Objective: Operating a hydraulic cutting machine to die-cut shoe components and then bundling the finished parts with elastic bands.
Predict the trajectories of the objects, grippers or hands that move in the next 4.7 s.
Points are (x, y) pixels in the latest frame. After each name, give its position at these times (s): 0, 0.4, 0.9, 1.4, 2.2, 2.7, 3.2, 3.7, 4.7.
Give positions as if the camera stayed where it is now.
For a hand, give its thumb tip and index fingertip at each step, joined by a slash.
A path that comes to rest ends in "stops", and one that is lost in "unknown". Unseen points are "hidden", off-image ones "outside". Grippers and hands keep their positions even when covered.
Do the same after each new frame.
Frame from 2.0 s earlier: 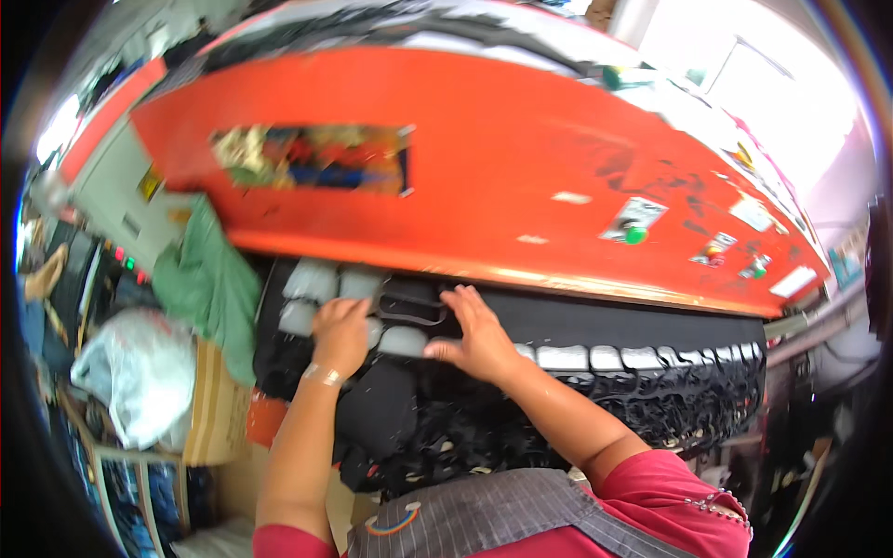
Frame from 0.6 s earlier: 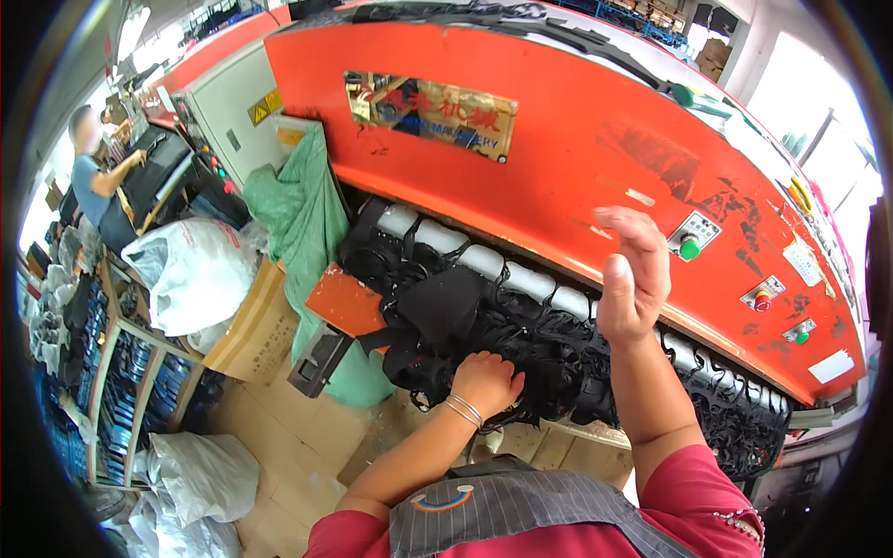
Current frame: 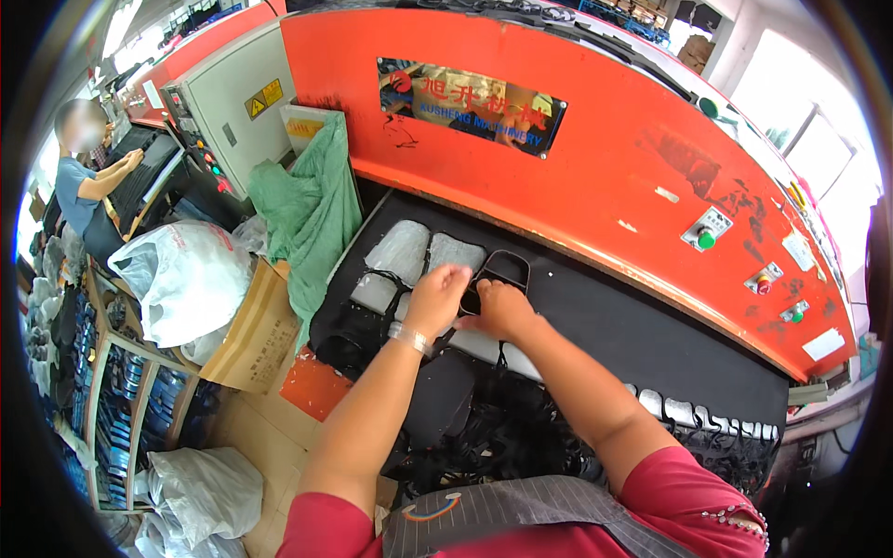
metal cutting die: (502, 276) (524, 280) (585, 325) (573, 310) (552, 300) (545, 301) hidden hidden (541, 324)
black fabric sheet with cutouts: (558, 384) (558, 384) (558, 384) (558, 384) (558, 384) (567, 386) (595, 373) (613, 387) (568, 437)
black cut fabric piece: hidden hidden (517, 291) (501, 279) (439, 372) (473, 378) (526, 364) stops
left hand: (464, 274)/(464, 281) (493, 261)/(474, 256) (494, 291)/(490, 283) (480, 282)/(468, 286) (420, 376)/(404, 361) (450, 372)/(432, 326) (729, 349)/(718, 342) (593, 385)/(575, 385) (506, 349)/(509, 348)
right hand: (456, 328)/(482, 296) (516, 295)/(503, 287) (593, 363)/(597, 341) (553, 349)/(583, 324) (537, 350)/(562, 312) (539, 347)/(562, 301) (814, 350)/(818, 342) (798, 367)/(805, 358) (514, 370)/(531, 328)

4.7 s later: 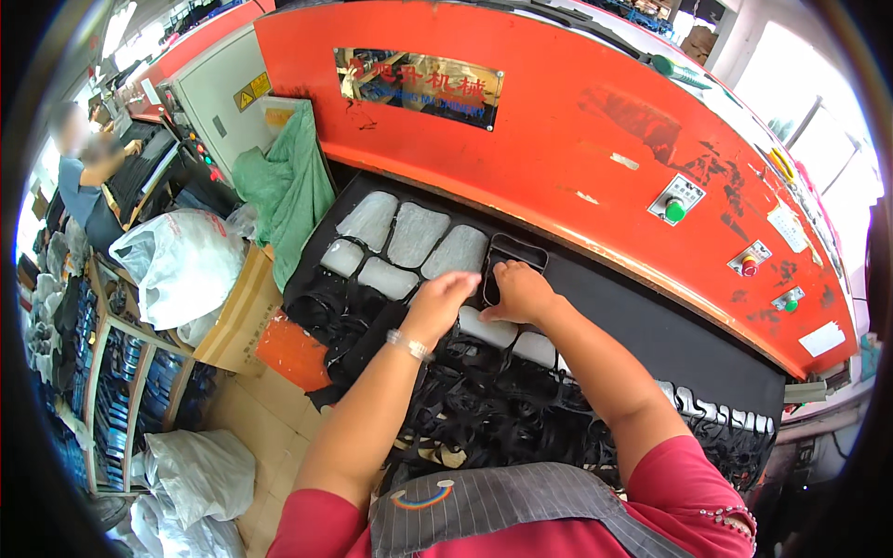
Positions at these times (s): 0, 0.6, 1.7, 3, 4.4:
metal cutting die: (513, 268) (588, 310) (552, 296) hidden (631, 314)
black fabric sheet with cutouts: (537, 374) (537, 374) (537, 374) (562, 354) (560, 388)
black cut fabric piece: hidden (516, 276) (385, 342) stops
left hand: (473, 280)/(479, 284) (509, 282)/(510, 263) (499, 335)/(512, 308) (514, 376)/(494, 378) (550, 301)/(550, 291)
right hand: (488, 311)/(504, 272) (614, 271)/(601, 279) (535, 337)/(563, 314) (783, 287)/(782, 274) (653, 338)/(645, 324)

